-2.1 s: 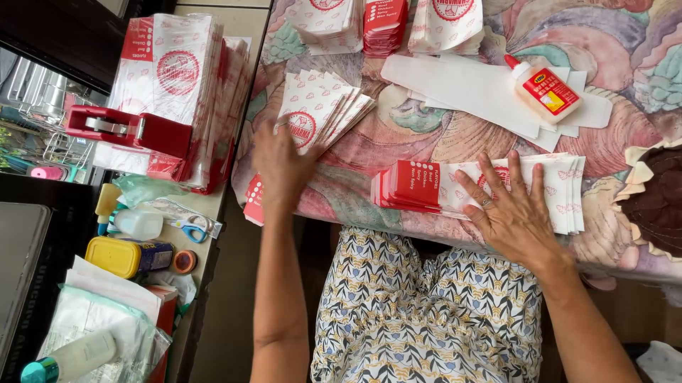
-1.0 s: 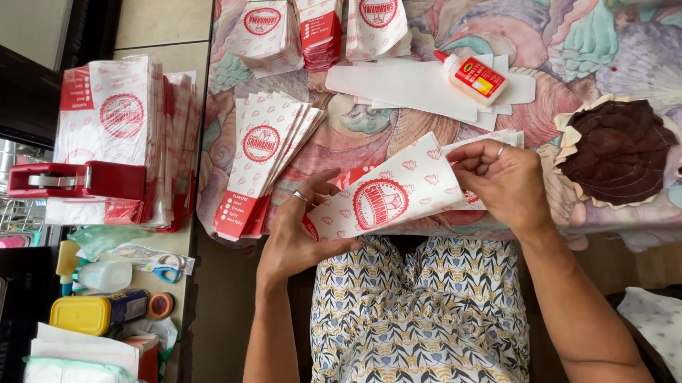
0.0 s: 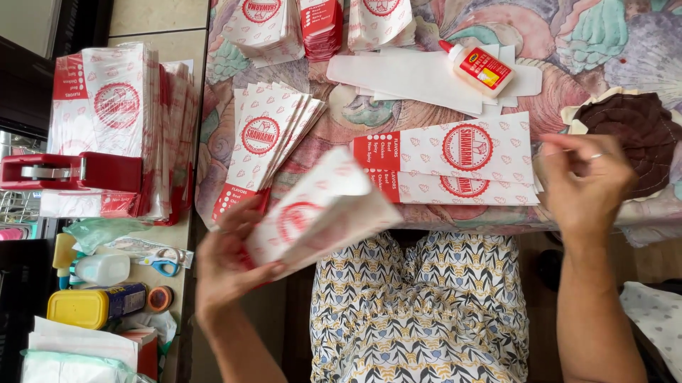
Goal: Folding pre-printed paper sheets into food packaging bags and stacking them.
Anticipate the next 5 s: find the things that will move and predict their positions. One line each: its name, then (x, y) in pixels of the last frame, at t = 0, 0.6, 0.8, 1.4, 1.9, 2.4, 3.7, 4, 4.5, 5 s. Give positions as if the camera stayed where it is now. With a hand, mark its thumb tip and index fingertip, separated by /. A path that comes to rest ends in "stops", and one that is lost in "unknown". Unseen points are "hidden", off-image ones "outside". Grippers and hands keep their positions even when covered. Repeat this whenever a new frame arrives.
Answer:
bunch of red and white paper bags: (311, 220) (362, 213) (351, 217) (369, 223) (272, 183) (273, 182) (273, 182) (276, 181) (282, 167) (360, 205)
red and white paper bag: hidden (422, 206) (415, 203) (449, 195) (449, 153) (439, 165) (439, 165) (439, 165) (439, 165) hidden
left hand: (282, 269)/(253, 202) (338, 252)/(323, 190) (333, 258)/(314, 193) (361, 257)/(350, 191) (285, 209)/(246, 164) (400, 220)/(409, 122) (403, 181)/(380, 132) (296, 214)/(252, 159) (265, 221)/(222, 170) (331, 236)/(319, 177)
right hand: (553, 146)/(549, 135) (482, 178)/(485, 160) (477, 175)/(481, 165) (486, 175)/(493, 164) (546, 142)/(545, 138) (465, 225)/(442, 121) (461, 182)/(471, 128) (484, 183)/(487, 122) (497, 148)/(495, 120) (459, 160)/(462, 146)

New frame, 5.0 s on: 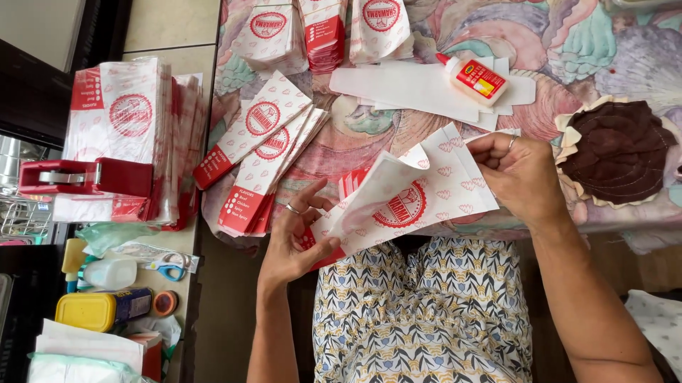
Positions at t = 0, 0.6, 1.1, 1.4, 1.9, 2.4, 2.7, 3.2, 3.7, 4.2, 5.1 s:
bunch of red and white paper bags: (364, 207) (292, 224) (361, 218) (364, 217) (375, 212) (379, 219) (303, 232) (373, 222) (393, 222) (293, 227) (330, 226)
red and white paper bag: (410, 199) (442, 163) (451, 162) (451, 162) (451, 162) (451, 162) hidden hidden hidden hidden hidden
red and white paper bag: hidden hidden (405, 222) (411, 224) (415, 215) (427, 210) (445, 179) (441, 167) (441, 167) hidden hidden
red and white paper bag: hidden hidden hidden hidden hidden hidden hidden hidden (464, 200) (451, 176) hidden
left hand: (337, 237)/(326, 181) (255, 262)/(232, 212) (326, 256)/(317, 197) (333, 248)/(329, 190) (346, 244)/(342, 189) (349, 246)/(347, 191) (273, 259)/(262, 211) (334, 251)/(326, 200) (361, 265)/(351, 195) (275, 272)/(238, 216) (307, 261)/(285, 204)
right hand: (459, 165)/(461, 151) (521, 146)/(527, 137) (457, 191)/(456, 176) (464, 190)/(460, 179) (468, 191)/(462, 177) (478, 183)/(472, 179) (528, 156)/(526, 146) (479, 180)/(478, 169) (473, 192)/(467, 172) (554, 147)/(552, 131) (506, 169)/(514, 147)

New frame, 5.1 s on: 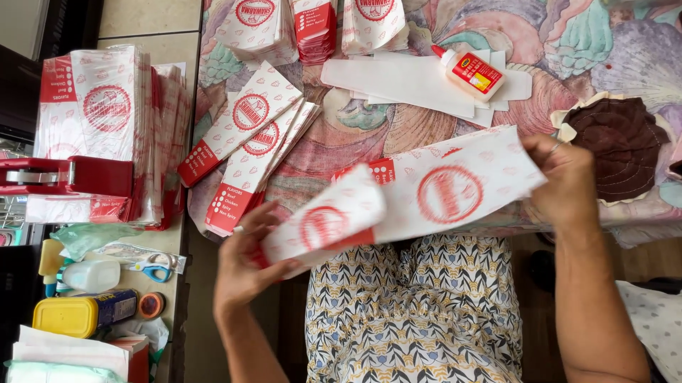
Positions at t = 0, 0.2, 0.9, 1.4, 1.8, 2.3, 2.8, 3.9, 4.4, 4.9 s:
bunch of red and white paper bags: (320, 227) (261, 235) (422, 202) (417, 207) (397, 205) (238, 211) (380, 204) (431, 170) stops
bunch of red and white paper bags: (243, 119) (243, 119) (243, 119) (243, 119) (243, 119) (243, 119) (243, 119) (243, 119) (241, 120) (334, 157)
red and white paper bag: (442, 197) (440, 172) (425, 159) (425, 159) hidden hidden hidden hidden hidden hidden
red and white paper bag: hidden hidden hidden hidden (468, 183) (441, 164) (442, 160) hidden hidden hidden
left hand: (296, 263)/(273, 204) (237, 278)/(203, 226) (329, 244)/(307, 184) (374, 263)/(347, 177) (373, 247)/(354, 184) (221, 257)/(210, 226) (348, 247)/(338, 190) (255, 177)/(214, 162) (244, 152)/(201, 114) (289, 197)/(270, 148)
right hand: (499, 168)/(507, 145) (525, 151)/(524, 144) (494, 170)/(497, 150) (480, 173)/(475, 161) (497, 162)/(497, 148) (525, 145)/(523, 138) (459, 167)/(462, 159) (498, 154)/(524, 120) (431, 200)/(425, 151) (466, 135)/(462, 115)

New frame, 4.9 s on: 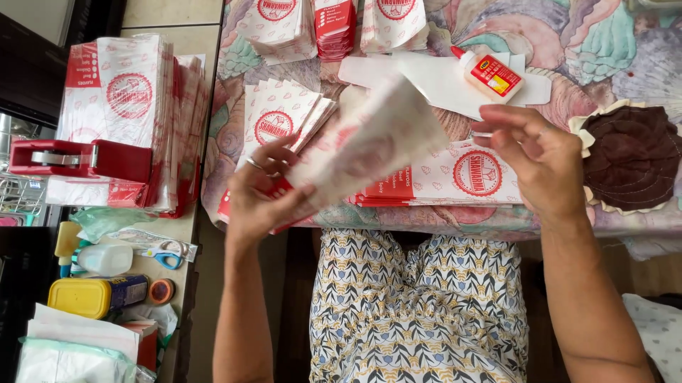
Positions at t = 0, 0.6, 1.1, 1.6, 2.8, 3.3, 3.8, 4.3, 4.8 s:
bunch of red and white paper bags: (357, 152) (404, 191) (284, 206) (382, 219) (323, 227) (387, 219) (275, 238) (383, 226) (385, 224)
left hand: (311, 189)/(294, 140) (365, 236)/(354, 172) (255, 252)/(227, 201) (349, 260)/(335, 197) (284, 281)/(263, 222) (349, 273)/(337, 205) (244, 292)/(215, 238) (340, 271)/(332, 209) (344, 274)/(337, 213)
right hand: (492, 136)/(488, 115) (482, 164)/(480, 145) (532, 154)/(543, 143) (450, 203)/(462, 177) (533, 153)/(535, 147) (464, 196)/(460, 174) (530, 161)/(538, 146) (442, 204)/(448, 187) (471, 190)/(471, 179)

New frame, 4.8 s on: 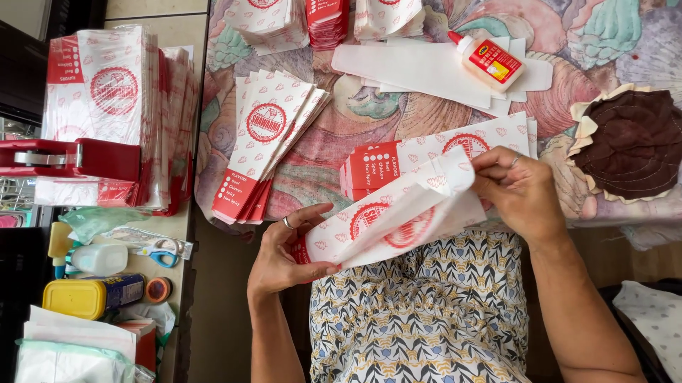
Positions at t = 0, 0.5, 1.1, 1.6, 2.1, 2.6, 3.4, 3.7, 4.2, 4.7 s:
bunch of red and white paper bags: (378, 218) (270, 235) (379, 223) (257, 235) (385, 218) (442, 170) (442, 170) hidden hidden hidden
bunch of red and white paper bags: (259, 136) (259, 136) (259, 136) (259, 136) (259, 136) (252, 137) (303, 145) (368, 193) (380, 198) (255, 217)
left hand: (338, 270)/(330, 207) (239, 293)/(210, 236) (342, 278)/(333, 208) (226, 292)/(201, 235) (339, 261)/(338, 200) (262, 173)/(222, 149) (271, 201)/(235, 149) (320, 236)/(304, 174) (333, 249)/(322, 185) (218, 285)/(188, 228)
right hand: (467, 180)/(467, 169) (556, 138)/(555, 130) (453, 190)/(456, 182) (541, 142)/(548, 136) (443, 193)/(447, 179) (574, 139)/(565, 116) (464, 143)/(456, 117) (442, 162)/(453, 137) (462, 157)/(462, 142) (528, 147)/(537, 138)

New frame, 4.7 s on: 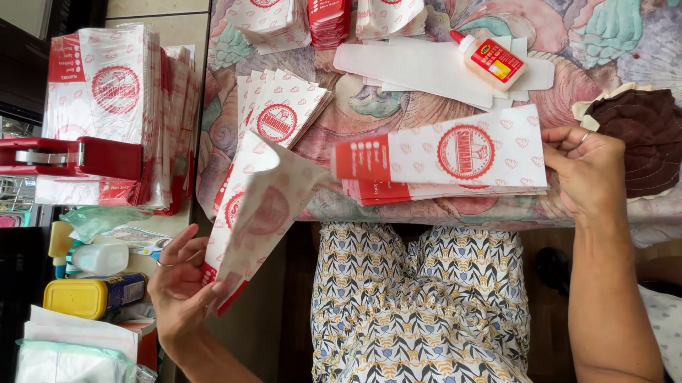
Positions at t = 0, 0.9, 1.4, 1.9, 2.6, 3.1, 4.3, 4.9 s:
bunch of red and white paper bags: (259, 216) (391, 213) (296, 226) (391, 219) (348, 224) (338, 227) (353, 228) (383, 229)
red and white paper bag: hidden (462, 188) (452, 161) (452, 161) hidden hidden hidden hidden
red and white paper bag: hidden hidden hidden hidden (442, 195) (456, 169) hidden hidden
left hand: (222, 284)/(192, 227) (341, 257)/(333, 200) (260, 286)/(233, 230) (342, 278)/(333, 207) (306, 274)/(291, 217) (293, 283)/(276, 222) (299, 282)/(287, 222) (331, 276)/(327, 215)
right hand: (531, 146)/(540, 137) (479, 184)/(486, 154) (552, 140)/(558, 121) (468, 184)/(466, 170) (498, 158)/(505, 143) (488, 157)/(493, 154) (469, 175)/(473, 164) (468, 188)/(469, 167)

